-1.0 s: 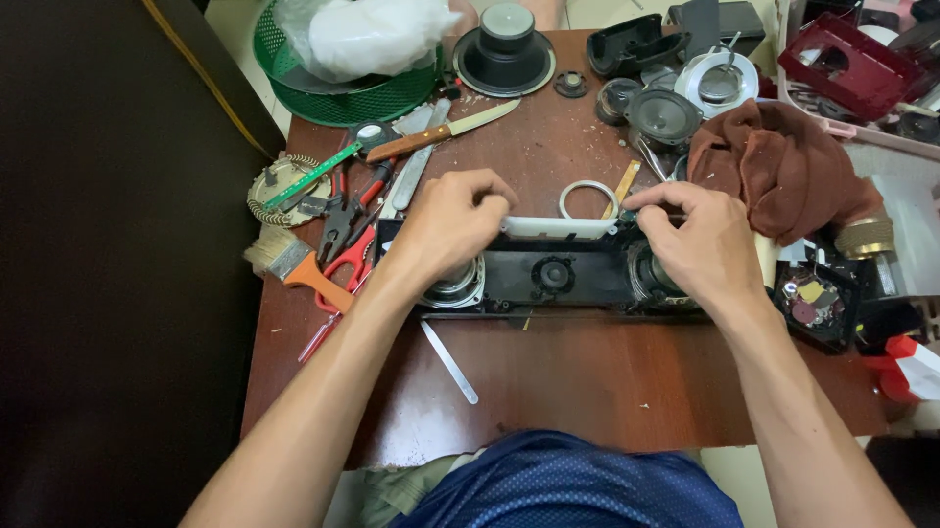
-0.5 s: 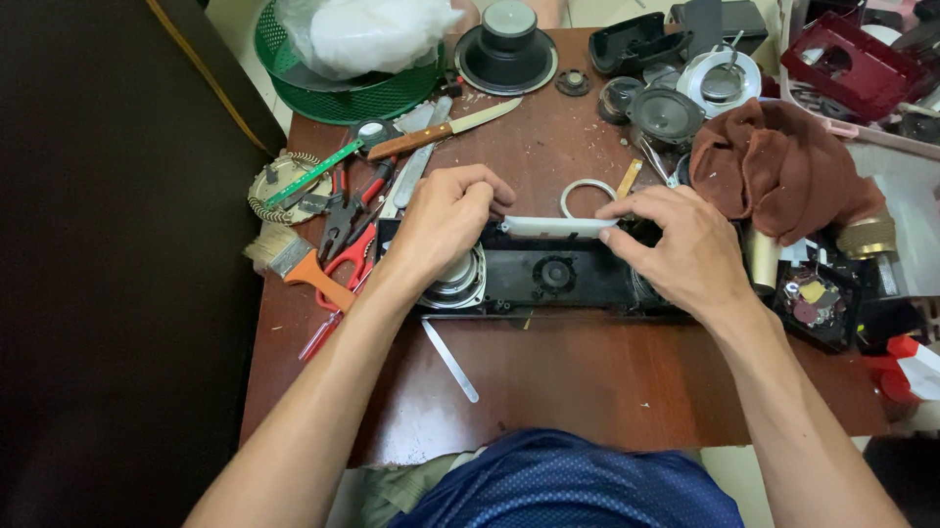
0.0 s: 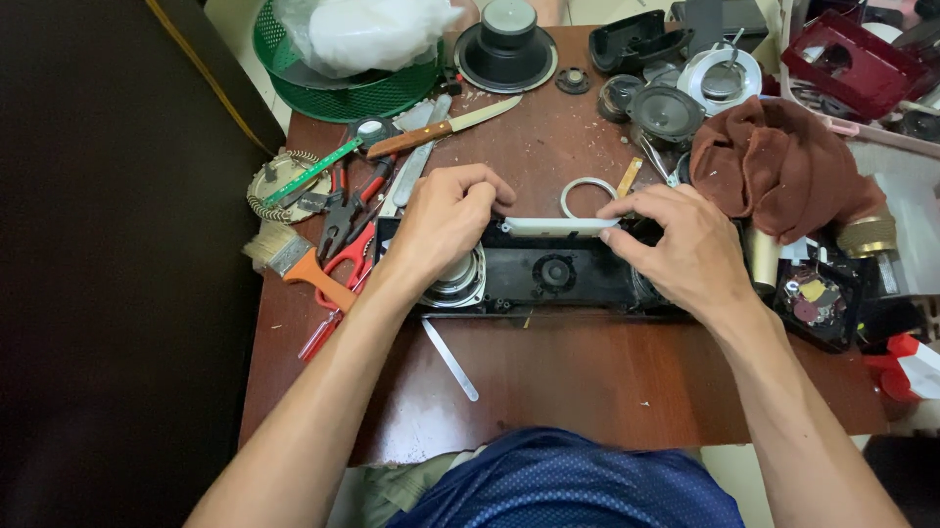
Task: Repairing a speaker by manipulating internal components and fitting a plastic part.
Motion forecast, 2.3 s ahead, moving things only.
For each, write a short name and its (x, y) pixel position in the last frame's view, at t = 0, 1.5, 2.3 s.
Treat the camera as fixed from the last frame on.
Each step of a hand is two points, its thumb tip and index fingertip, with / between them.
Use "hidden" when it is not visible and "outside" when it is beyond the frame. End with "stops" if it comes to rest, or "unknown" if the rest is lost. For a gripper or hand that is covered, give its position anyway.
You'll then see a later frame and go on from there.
left hand: (482, 193)/(514, 197) (481, 195)/(516, 200) (466, 185)/(506, 177)
right hand: (609, 235)/(601, 214) (628, 240)/(606, 206) (638, 217)/(621, 191)

